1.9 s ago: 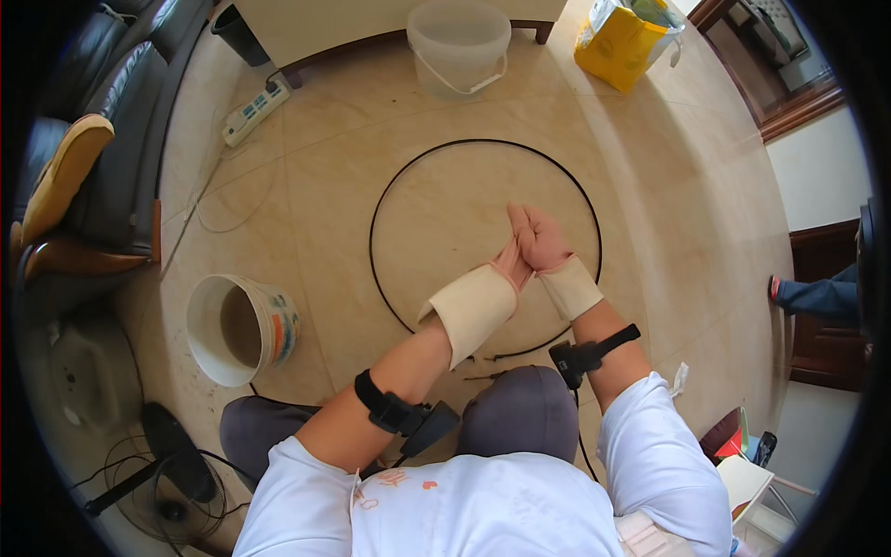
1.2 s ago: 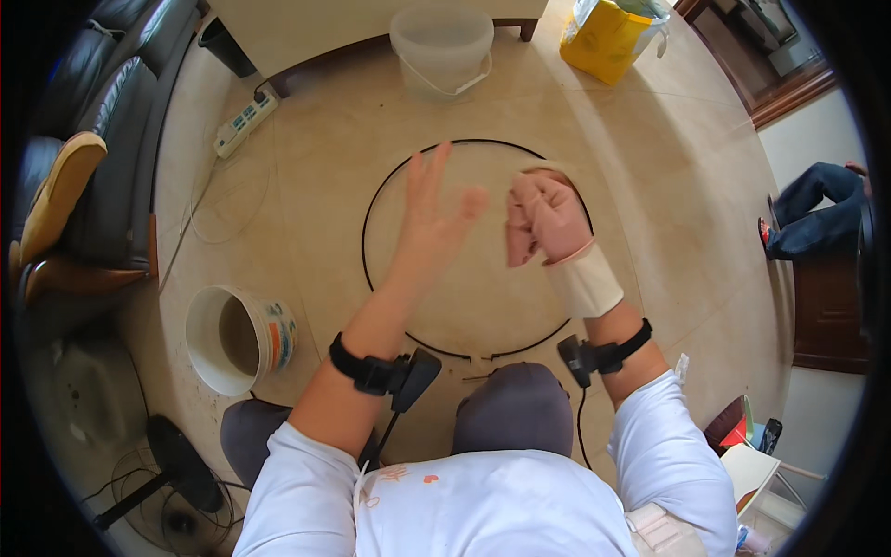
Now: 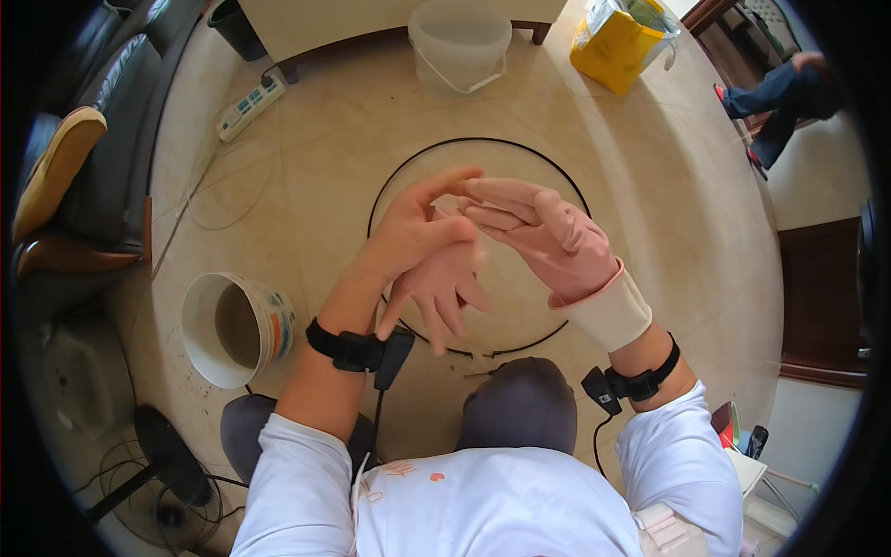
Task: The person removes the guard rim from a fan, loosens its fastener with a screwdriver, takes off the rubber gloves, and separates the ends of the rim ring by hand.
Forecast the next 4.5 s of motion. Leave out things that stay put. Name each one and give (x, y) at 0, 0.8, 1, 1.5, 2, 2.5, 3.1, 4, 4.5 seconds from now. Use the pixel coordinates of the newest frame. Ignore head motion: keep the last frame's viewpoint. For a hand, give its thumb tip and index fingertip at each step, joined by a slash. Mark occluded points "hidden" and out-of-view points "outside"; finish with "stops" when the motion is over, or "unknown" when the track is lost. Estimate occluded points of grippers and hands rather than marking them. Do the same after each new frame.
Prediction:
pair of pink rubber gloves: (445, 276) (481, 316) (488, 301) (497, 300) (509, 304) (504, 273) (442, 274) (464, 296) (470, 323)
left hand: (462, 183)/(474, 187) (442, 297)/(431, 290) (458, 318)/(440, 306) (447, 334)/(424, 319) (417, 326)/(395, 324) (535, 325)/(502, 302) (422, 197)/(434, 176) (431, 261)/(452, 257) (437, 337)/(435, 294)
right hand: (526, 210)/(480, 188) (579, 345)/(474, 298) (565, 338)/(473, 307) (540, 380)/(462, 325) (474, 335)/(461, 326) (451, 189)/(412, 195) (464, 249)/(418, 195) (501, 307)/(446, 269) (517, 352)/(472, 327)

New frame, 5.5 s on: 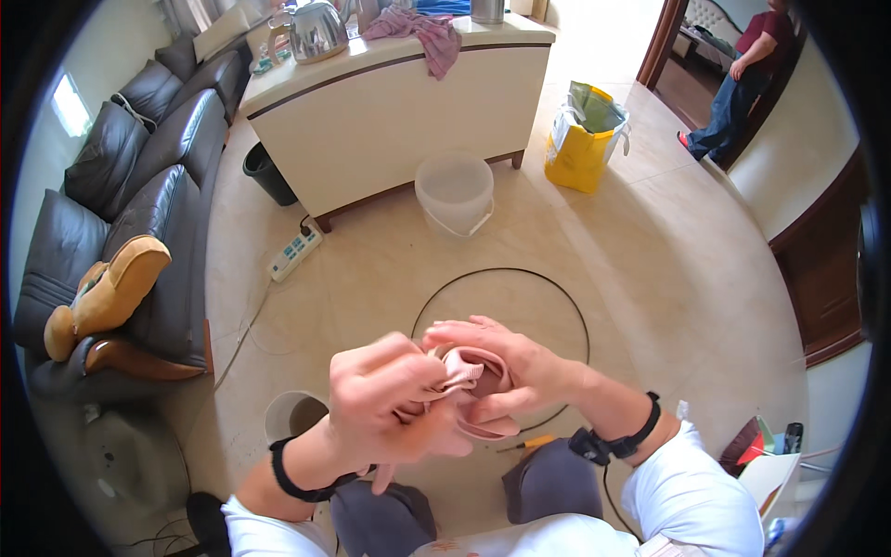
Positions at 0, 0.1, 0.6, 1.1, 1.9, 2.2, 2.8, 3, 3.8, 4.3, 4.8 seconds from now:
pair of pink rubber gloves: (462, 390) (452, 392) (606, 196) outside outside hidden hidden hidden hidden hidden hidden
left hand: (448, 389)/(449, 377) (437, 368)/(430, 351) (415, 217)/(420, 223) (277, 334)/(277, 342) unknown
right hand: (469, 438)/(427, 336) (498, 440)/(439, 313) (556, 373)/(528, 256) (515, 52)/(509, 48) (528, 282)/(521, 265) (590, 425)/(585, 416) (548, 422)/(551, 420) (525, 430)/(523, 422) (510, 448)/(507, 435) (505, 435)/(504, 427) (515, 411)/(507, 399)

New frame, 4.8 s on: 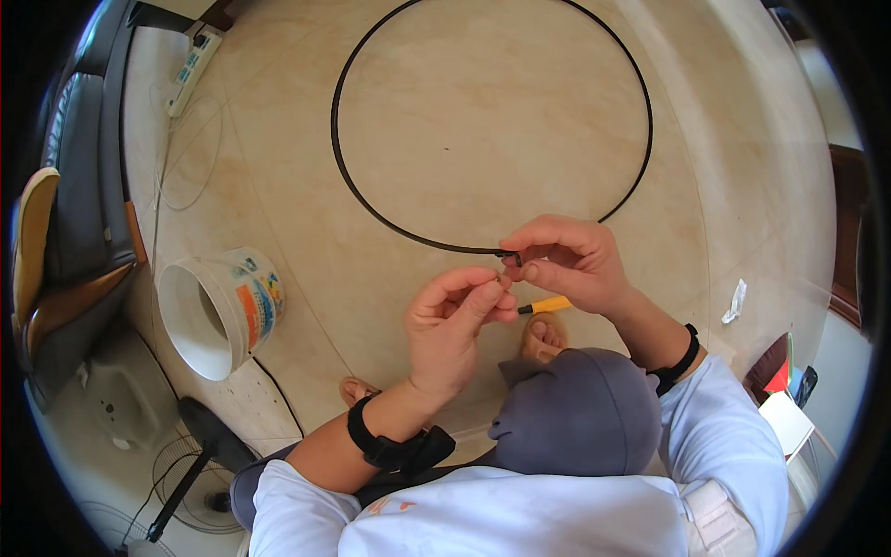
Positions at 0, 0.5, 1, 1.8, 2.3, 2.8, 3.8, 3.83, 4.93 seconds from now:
black fan guard rim ring: (491, 118) (507, 125) (514, 130) (509, 137) (506, 147) (476, 131) (382, 118) (378, 119) (376, 139)
left hand: (485, 285)/(486, 264) (482, 280)/(491, 260) (487, 283)/(475, 275) (496, 283)/(492, 249) (471, 312)/(472, 258) (427, 299)/(432, 245) (407, 247)/(400, 209) (409, 246)/(402, 209) (457, 289)/(451, 252)
right hand: (521, 271)/(503, 241) (525, 261)/(506, 246) (518, 268)/(501, 258) (517, 284)/(501, 270) (536, 275)/(529, 255) (546, 278)/(542, 272) (502, 211)/(464, 193) (499, 213)/(461, 196) (531, 250)/(487, 249)

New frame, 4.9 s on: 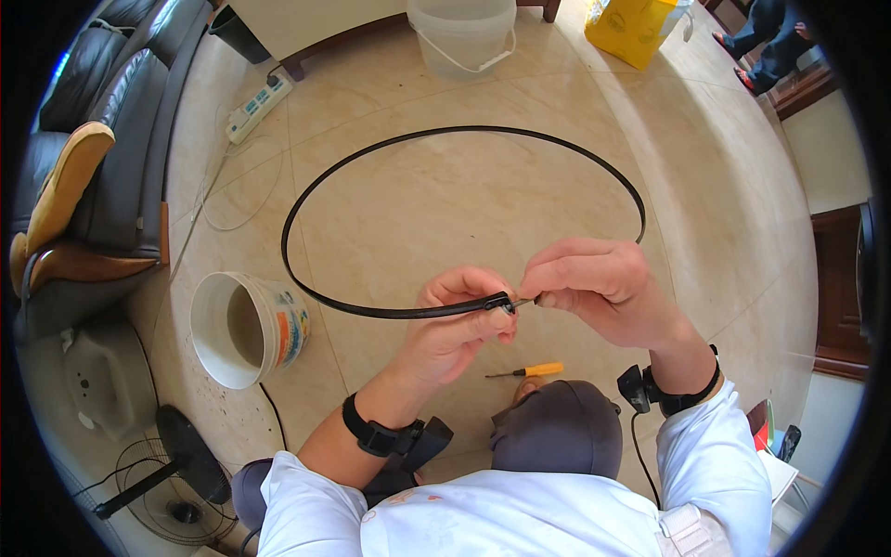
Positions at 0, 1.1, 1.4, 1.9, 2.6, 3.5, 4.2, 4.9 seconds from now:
black fan guard rim ring: (464, 220) (480, 231) (481, 230) (477, 231) (485, 249) (472, 260) (441, 254) (418, 250)
left hand: (502, 311)/(499, 291) (510, 338)/(516, 314) (515, 335)/(521, 310) (508, 329)/(517, 303) (529, 350)/(538, 319) (514, 342)/(532, 302) (497, 283)/(503, 248) (481, 261)/(501, 274)
right hand: (543, 294)/(523, 287) (554, 304)/(532, 304) (551, 308)/(544, 301) (548, 321)/(549, 312) (570, 317)/(581, 304) (554, 330)/(561, 307) (538, 277)/(510, 259) (526, 258)/(491, 244)

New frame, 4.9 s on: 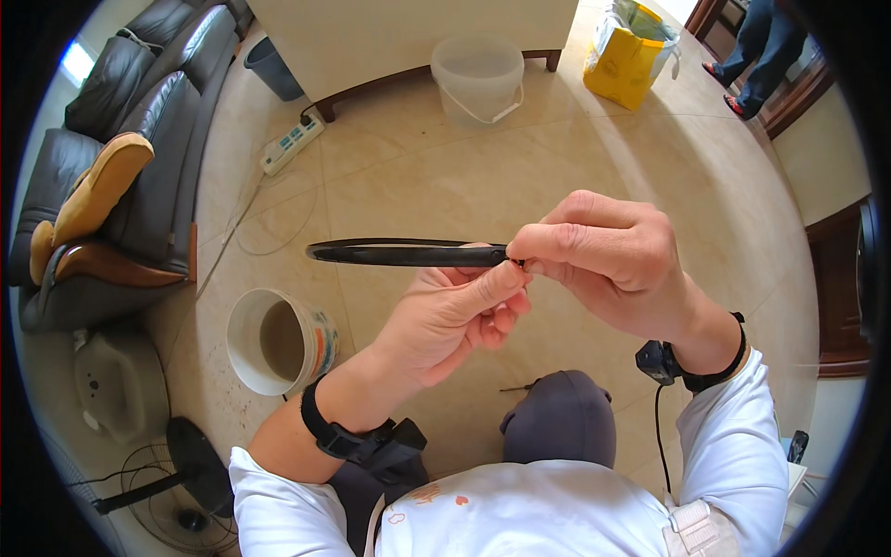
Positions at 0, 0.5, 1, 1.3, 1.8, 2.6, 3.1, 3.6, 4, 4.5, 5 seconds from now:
black fan guard rim ring: (471, 253) (470, 246) (474, 249) (476, 243) (481, 218) (494, 201) (496, 204) (502, 214) (504, 213) (506, 207) (503, 201)
small metal nut: hidden hidden hidden hidden hidden hidden (501, 119) (529, 168) (526, 175) (526, 164) (526, 156)
left hand: (509, 260)/(520, 271) (496, 264)/(501, 247) (499, 249)/(509, 231) (503, 229)/(515, 213) (505, 174)/(514, 157) (520, 150)/(521, 137) (499, 126)/(492, 120) (513, 173)/(516, 156) (513, 183)/(520, 170) (515, 168)/(518, 155) (514, 164)/(516, 153)
right hand: (536, 258)/(516, 246) (537, 247)/(520, 230) (532, 245)/(532, 228) (531, 226)/(552, 213) (527, 179)/(552, 172) (562, 150)/(547, 133) (573, 170)/(533, 135) (564, 200)/(546, 171) (564, 184)/(563, 168) (565, 163)/(546, 151) (564, 153)/(553, 140)

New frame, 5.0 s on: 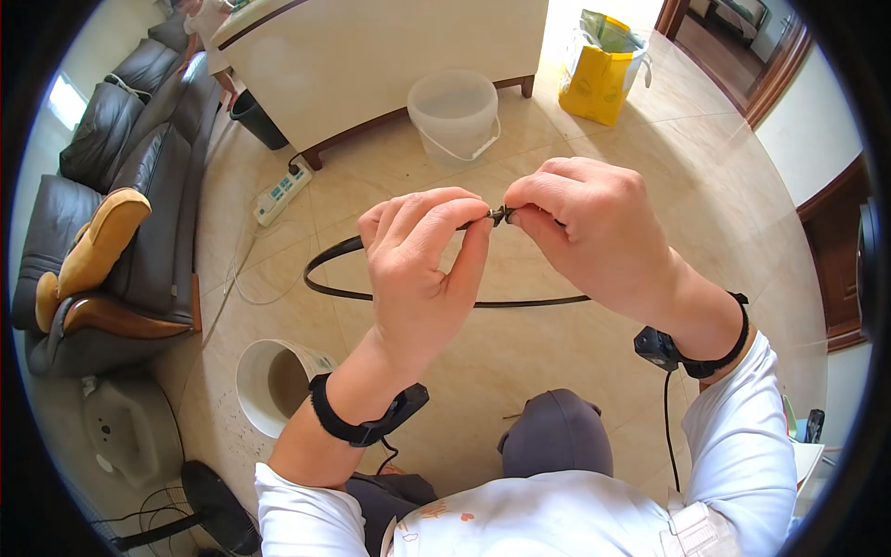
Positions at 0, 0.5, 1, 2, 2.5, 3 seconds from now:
small metal nut: (491, 214) (499, 199) (499, 196) (505, 213) (485, 222) hidden
left hand: (481, 222)/(481, 213) (481, 203)/(482, 194) (484, 199)/(484, 185) (487, 215)/(494, 202) (475, 228)/(479, 210) (461, 230)/(470, 210)
right hand: (528, 205)/(516, 195) (533, 190)/(518, 177) (526, 187)/(527, 181) (523, 209)/(515, 193) (505, 219)/(499, 206) (491, 218)/(487, 209)

